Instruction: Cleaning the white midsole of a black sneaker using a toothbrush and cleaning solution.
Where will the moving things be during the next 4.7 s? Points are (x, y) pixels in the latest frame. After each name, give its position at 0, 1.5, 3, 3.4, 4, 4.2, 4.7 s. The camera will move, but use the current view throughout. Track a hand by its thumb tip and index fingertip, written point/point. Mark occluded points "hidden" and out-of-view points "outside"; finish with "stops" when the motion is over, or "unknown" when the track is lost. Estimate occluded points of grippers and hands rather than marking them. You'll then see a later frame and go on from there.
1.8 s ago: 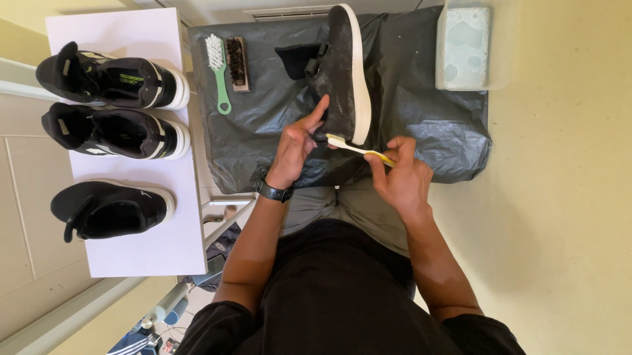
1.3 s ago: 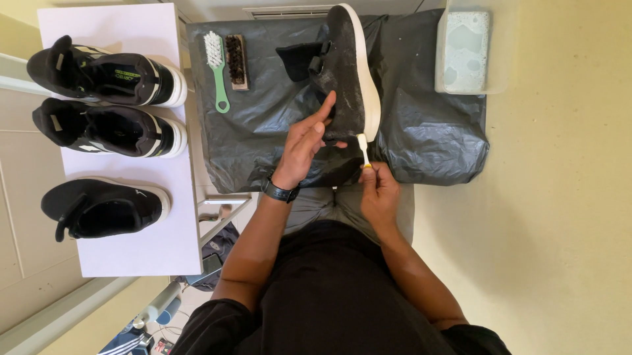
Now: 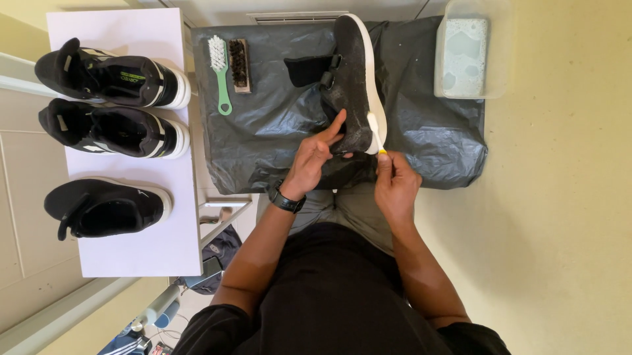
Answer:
yellow and white toothbrush: (380, 144) (348, 170) (352, 169) (357, 167) (355, 165) (349, 165) (366, 168)
left hand: (320, 140)/(342, 111) (317, 142)/(343, 108) (314, 144)/(342, 112) (307, 140)/(334, 110) (312, 136)/(336, 108) (308, 138)/(334, 109) (315, 137)/(329, 109)
right hand: (385, 154)/(377, 159) (352, 176)/(345, 180) (356, 177)/(350, 180) (361, 174)/(354, 176) (357, 170)/(350, 174) (353, 170)/(345, 174) (368, 175)/(359, 175)

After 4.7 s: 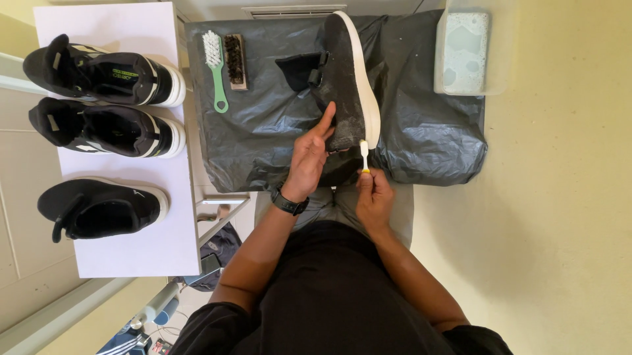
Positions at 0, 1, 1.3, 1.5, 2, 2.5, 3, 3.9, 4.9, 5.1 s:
yellow and white toothbrush: (365, 166) (356, 159) (353, 160) (339, 152) (335, 139) (373, 109) (403, 82) (362, 124) (334, 153) (341, 138)
left hand: (313, 135)/(327, 106) (343, 156)/(310, 118) (311, 144)/(298, 107) (309, 140)/(290, 99) (314, 142)/(289, 102) (314, 143)/(292, 103) (315, 145)/(295, 107) (317, 146)/(298, 111) stops
right hand: (367, 173)/(358, 173) (358, 172)/(363, 164) (359, 172)/(359, 162) (346, 165)/(344, 155) (345, 149)/(341, 143) (382, 126)/(379, 118) (410, 105)/(408, 93) (374, 141)/(367, 132) (346, 165)/(340, 155) (353, 153)/(349, 145)

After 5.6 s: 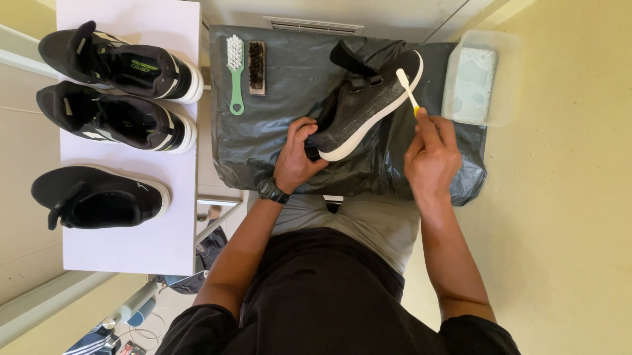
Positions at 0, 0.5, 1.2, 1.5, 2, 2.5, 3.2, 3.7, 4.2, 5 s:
yellow and white toothbrush: (413, 101) (359, 132) (397, 114) (357, 131) (390, 122) (366, 136) (378, 126) (364, 139) (356, 146) (358, 119)
right hand: (424, 126)/(418, 113) (371, 152)/(364, 142) (406, 139)/(402, 125) (366, 152)/(363, 140) (399, 143)/(396, 133) (377, 156)/(372, 147) (390, 147)/(384, 137) (374, 156)/(369, 149) (368, 160)/(362, 153) (373, 136)/(363, 127)

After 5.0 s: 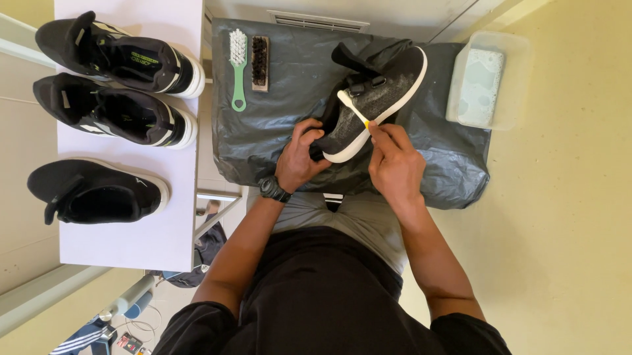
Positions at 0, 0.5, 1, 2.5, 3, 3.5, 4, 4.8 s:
yellow and white toothbrush: (363, 118) (368, 126) (372, 107) (372, 134) (366, 118) (375, 134) (391, 115) (376, 134)
right hand: (378, 136)/(368, 127) (387, 144)/(376, 137) (394, 125)/(379, 112) (397, 157)/(382, 140) (386, 136)/(372, 122) (392, 155)/(382, 142) (404, 137)/(398, 125) (383, 159)/(378, 143)

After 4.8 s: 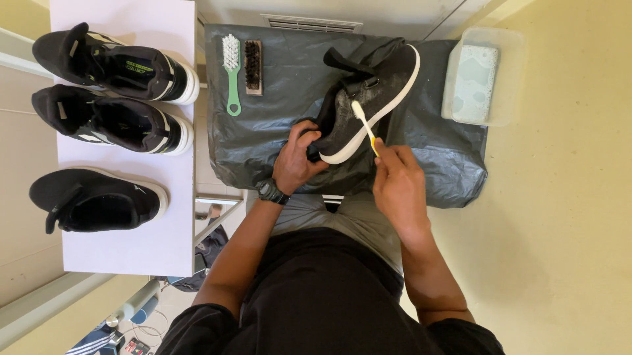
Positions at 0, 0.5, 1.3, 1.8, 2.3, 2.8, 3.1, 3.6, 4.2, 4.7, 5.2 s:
black strap sneaker with white sole: (363, 103) (359, 99) (365, 99) (365, 100) (366, 100) (364, 99) (365, 100) (366, 100) (367, 102) (375, 117) (334, 119)
yellow and white toothbrush: (370, 134) (370, 108) (359, 134) (381, 120) (406, 91) (365, 132) (367, 136) (404, 100) (485, 87) (483, 90) (510, 118)
left hand: (331, 156)/(321, 132) (331, 156)/(321, 137) (331, 158)/(325, 135) (329, 158)/(323, 136) (330, 156)/(325, 136) (330, 156)/(324, 135) (331, 158)/(324, 136) (333, 157)/(324, 135) (336, 157)/(324, 139) (328, 151)/(322, 147) (288, 147)/(283, 149)
right hand: (378, 159)/(373, 143) (383, 130)/(376, 114) (367, 163)/(362, 142) (392, 150)/(386, 128) (416, 123)/(411, 101) (372, 160)/(367, 141) (377, 161)/(370, 144) (416, 131)/(407, 108) (492, 114)/(493, 101) (490, 114)/(489, 103) (503, 145)/(510, 130)

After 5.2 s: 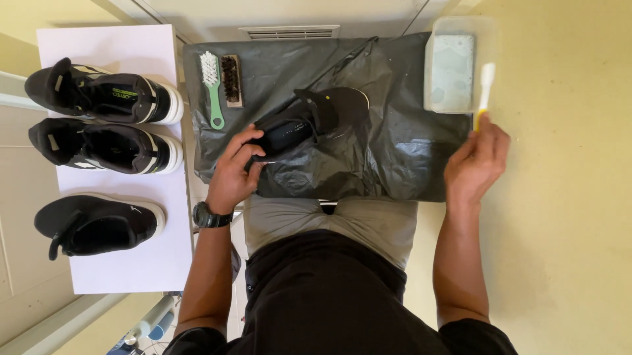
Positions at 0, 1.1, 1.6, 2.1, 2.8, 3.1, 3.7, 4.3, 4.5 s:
black strap sneaker with white sole: (308, 123) (305, 107) (295, 98) (294, 96) (298, 101) (299, 115) (291, 129) (289, 132) (289, 138)
yellow and white toothbrush: (483, 104) (391, 144) (321, 127) (359, 101) (337, 127) (353, 140) (408, 132) (417, 155) (418, 158)
left hand: (267, 155)/(261, 157) (295, 112)/(288, 100) (280, 86)/(274, 75) (297, 97)/(278, 77) (296, 98)/(284, 78) (297, 120)/(289, 98) (294, 141)/(278, 133) (289, 149)/(277, 139) (284, 144)/(273, 135)
right hand: (479, 132)/(484, 116) (390, 167)/(394, 148) (338, 149)/(328, 132) (369, 122)/(364, 103) (347, 148)/(341, 133) (362, 160)/(357, 145) (399, 147)/(414, 135) (407, 163)/(425, 166) (409, 167)/(420, 164)

